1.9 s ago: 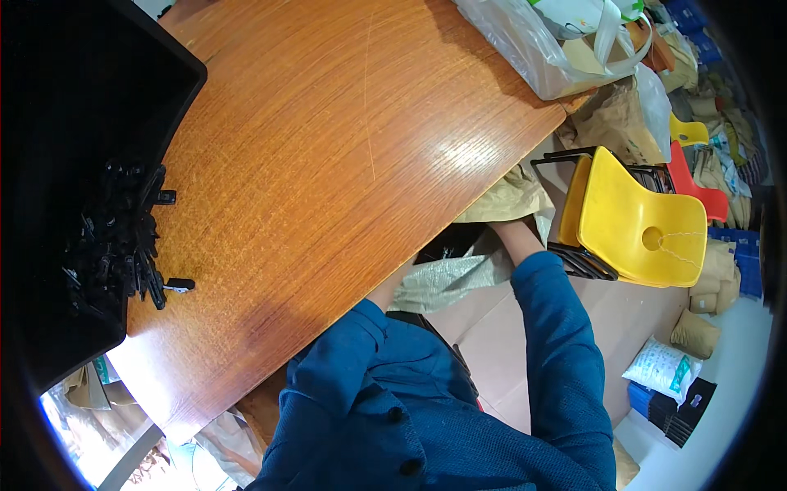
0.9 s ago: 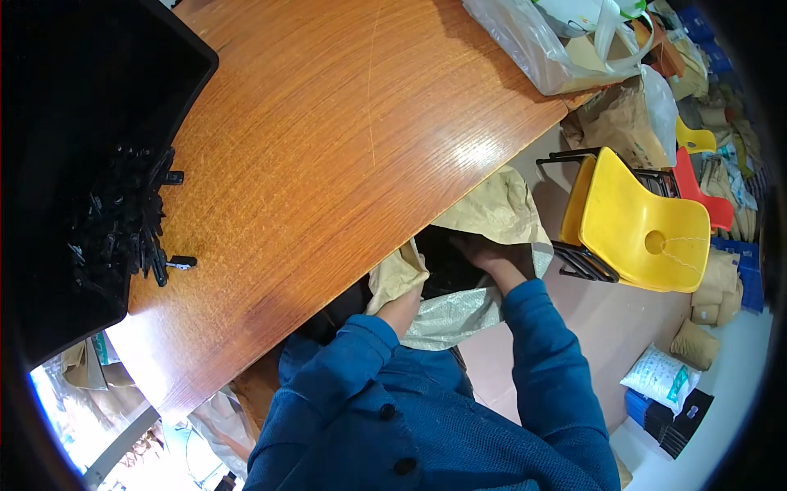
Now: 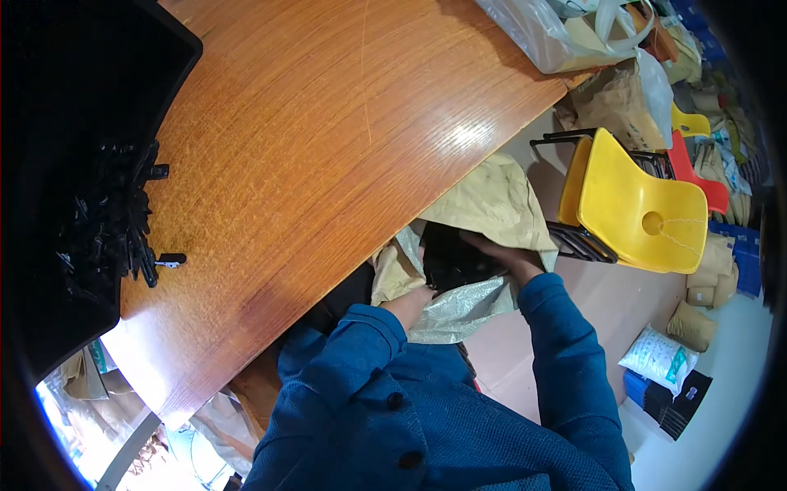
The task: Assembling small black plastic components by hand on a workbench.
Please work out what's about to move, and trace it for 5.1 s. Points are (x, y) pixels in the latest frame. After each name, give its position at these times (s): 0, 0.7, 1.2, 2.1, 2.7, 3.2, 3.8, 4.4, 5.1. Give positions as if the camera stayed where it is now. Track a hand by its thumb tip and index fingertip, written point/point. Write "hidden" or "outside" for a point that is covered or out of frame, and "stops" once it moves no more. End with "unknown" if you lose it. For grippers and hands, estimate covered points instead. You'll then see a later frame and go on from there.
bunch of black plastic clips: (457, 260) (449, 258) (466, 245) (477, 240) (475, 246) (464, 218) (247, 111) (234, 118) (234, 118)
left hand: (425, 231)/(462, 227) (433, 230)/(450, 240) (460, 216)/(456, 216) (462, 241)/(446, 235) (452, 248)/(432, 240) (431, 216)/(407, 204) (201, 112)/(205, 109) (225, 187)/(202, 175) (414, 207)/(407, 203)
right hand: (464, 237)/(475, 216) (450, 243)/(457, 221) (459, 223)/(475, 200) (471, 243)/(482, 200) (466, 257)/(476, 207) (445, 222)/(461, 149) (228, 75)/(222, 58) (473, 225)/(468, 213) unknown

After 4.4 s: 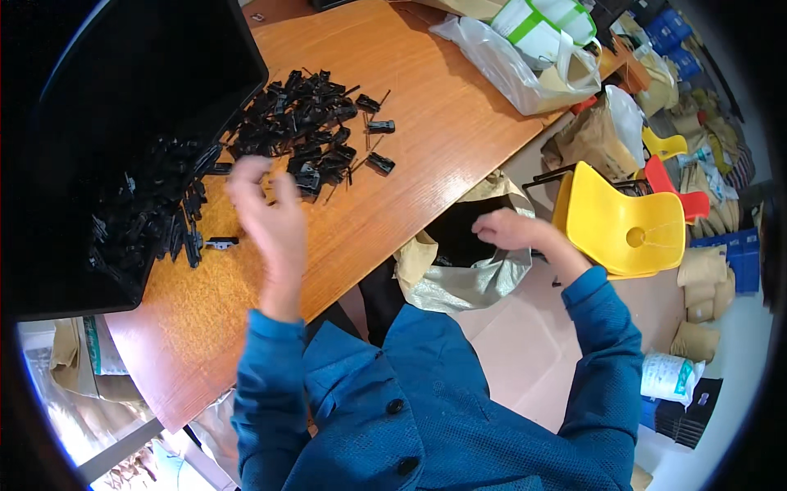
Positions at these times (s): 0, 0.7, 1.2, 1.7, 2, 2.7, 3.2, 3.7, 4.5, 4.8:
bunch of black plastic clips: hidden hidden hidden hidden hidden hidden hidden (440, 259) (462, 237) (471, 234)
left hand: (288, 180)/(272, 168) (420, 236)/(413, 234) (397, 239)/(391, 236) (456, 261)/(451, 255) (478, 283)/(475, 278) (441, 261)/(438, 255) (428, 245)/(425, 239) (443, 262)/(423, 238) (459, 264)/(437, 228) (466, 260)/(445, 221)

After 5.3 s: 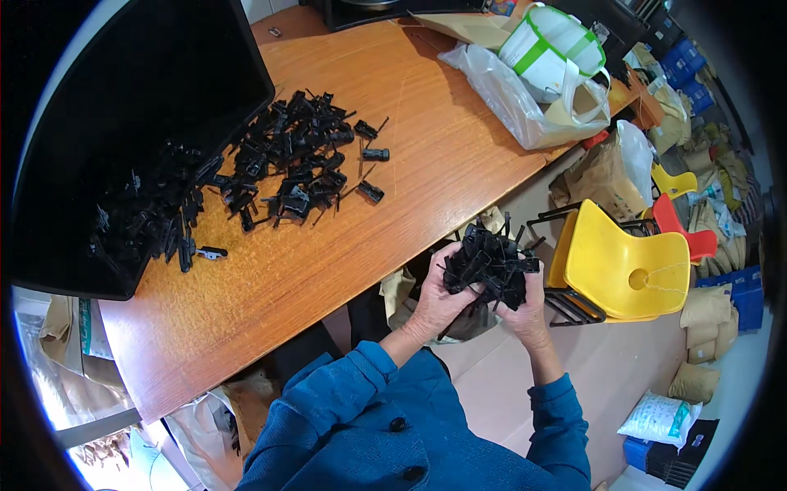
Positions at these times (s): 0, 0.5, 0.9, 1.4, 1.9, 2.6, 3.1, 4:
bunch of black plastic clips: (489, 264) (400, 158) (325, 156) (328, 149) stops
oblong black plastic base: (211, 253) (211, 253) (211, 253) (211, 253) (211, 253) (229, 247) (203, 307) (274, 376)
black plastic clip with pins: hidden hidden hidden hidden (453, 314) (348, 275) (278, 266) (283, 358)
left hand: (482, 288)/(464, 247) (386, 166)/(357, 139) (288, 144)/(255, 122) (403, 276)/(407, 264) (431, 340)/(431, 340) (232, 253)/(230, 247) (211, 305)/(210, 302) (268, 355)/(280, 360)
right hand: (488, 302)/(517, 258) (416, 190)/(426, 133) (341, 134)/(350, 88) (452, 302)/(441, 279) (459, 318)/(456, 308) (363, 290)/(355, 288) (283, 276)/(279, 260) (306, 368)/(293, 369)

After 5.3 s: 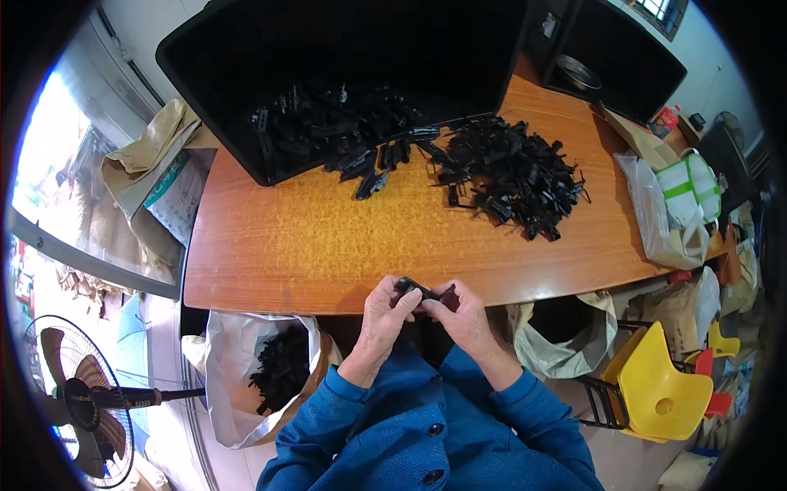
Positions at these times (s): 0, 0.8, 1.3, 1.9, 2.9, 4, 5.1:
oblong black plastic base: (416, 290) (321, 261) (267, 242) stops
oblong black plastic base: (369, 187) (354, 174) (400, 234) (430, 266) (386, 253) (313, 236) (313, 236)
black plastic clip with pins: (453, 196) (439, 192) (438, 229) (445, 277) (409, 259) hidden hidden
oblong black plastic base: hidden hidden (367, 183) (367, 183) (367, 183) (387, 217) (420, 248)
black plastic clip with pins: hidden hidden hidden hidden hidden (450, 193) (430, 261)
left hand: (418, 290)/(416, 288) (381, 193)/(374, 190) (398, 239)/(394, 237) (426, 275)/(423, 268) (384, 258)/(382, 244) (384, 215)/(380, 211) (417, 265)/(419, 239)
right hand: (425, 306)/(433, 294) (453, 200)/(444, 191) (452, 228)/(440, 221) (454, 273)/(442, 266) (394, 268)/(402, 260) (456, 199)/(451, 191) (431, 250)/(427, 241)

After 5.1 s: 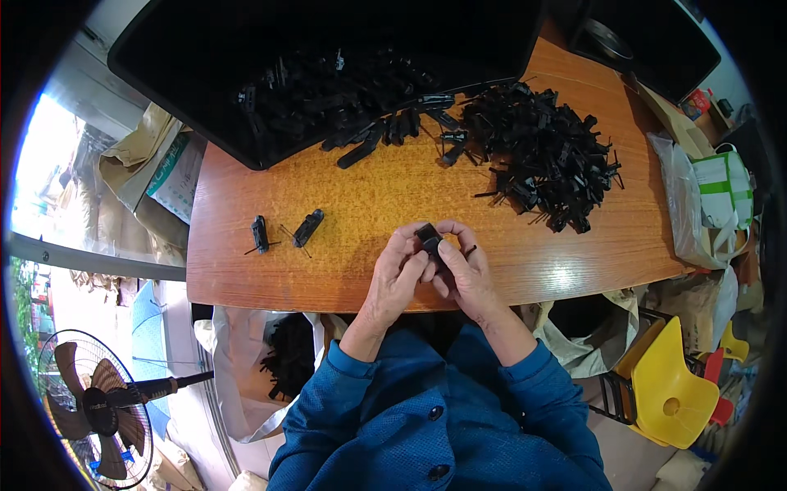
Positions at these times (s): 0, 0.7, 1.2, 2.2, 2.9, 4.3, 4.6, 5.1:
oblong black plastic base: (428, 237) (405, 237) (346, 262) stops
oblong black plastic base: (357, 155) (357, 155) (366, 145) (417, 208) (399, 215) hidden hidden hidden
black plastic clip with pins: (453, 153) (453, 153) (450, 140) (437, 220) (417, 223) hidden hidden hidden
oblong black plastic base: hidden hidden hidden hidden hidden (409, 170) (414, 191) (407, 211)
black plastic clip with pins: hidden hidden hidden hidden hidden (427, 187) (430, 205) (426, 217)
left hand: (424, 258)/(427, 228) (402, 236)/(402, 225) (363, 185)/(360, 169) (420, 223)/(412, 217) (402, 217)/(400, 202) (415, 198)/(404, 166) (413, 216)/(404, 188) (410, 217)/(402, 195)
right hand: (441, 243)/(437, 229) (411, 253)/(419, 245) (472, 167)/(455, 148) (431, 226)/(439, 215) (410, 238)/(414, 227) (441, 181)/(429, 177) (445, 199)/(432, 196) (431, 220)/(430, 211)

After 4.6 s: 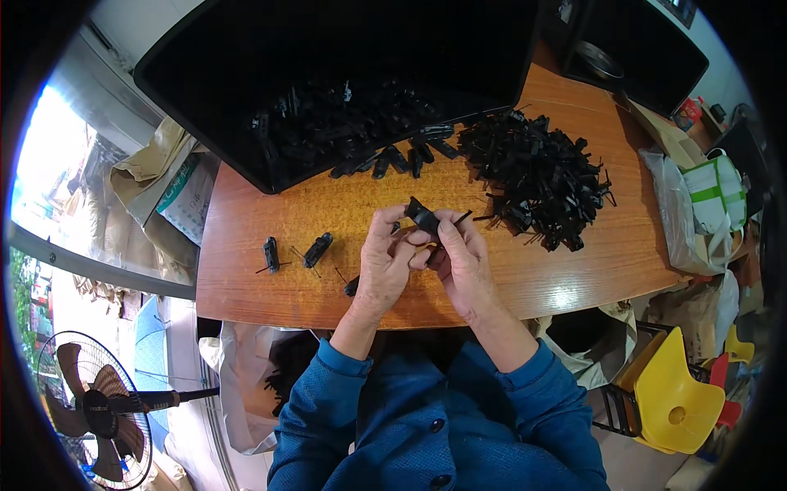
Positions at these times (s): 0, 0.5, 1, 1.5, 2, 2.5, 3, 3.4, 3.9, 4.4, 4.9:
oblong black plastic base: (419, 215) (413, 233) (395, 270) (375, 286) stops
oblong black plastic base: hidden hidden (398, 154) (398, 161) (411, 217) (400, 221) (431, 270) (435, 283) (444, 291) (446, 302) (440, 295)
black plastic clip with pins: hidden hidden hidden hidden (484, 174) (487, 180) (501, 233) (512, 244) (517, 245) (457, 292) (456, 293)
black plastic clip with pins: hidden hidden hidden hidden hidden (466, 170) (482, 263) stops
left hand: (419, 238)/(410, 212) (415, 239)/(408, 219) (402, 256)/(401, 251) (380, 168)/(394, 152) (390, 229)/(397, 217) (411, 234)/(399, 223) (440, 279)/(436, 253) (439, 291)/(436, 260) (434, 288)/(444, 278) (436, 294)/(449, 292) (444, 302)/(443, 293)
right hand: (447, 222)/(436, 219) (435, 242)/(434, 233) (416, 281)/(422, 272) (526, 223)/(520, 214) (492, 197)/(489, 178) (497, 191)/(498, 168) (516, 216)/(498, 195) (519, 255)/(518, 223) (519, 252)/(525, 238) (466, 314)/(461, 305) (455, 316)/(457, 307)

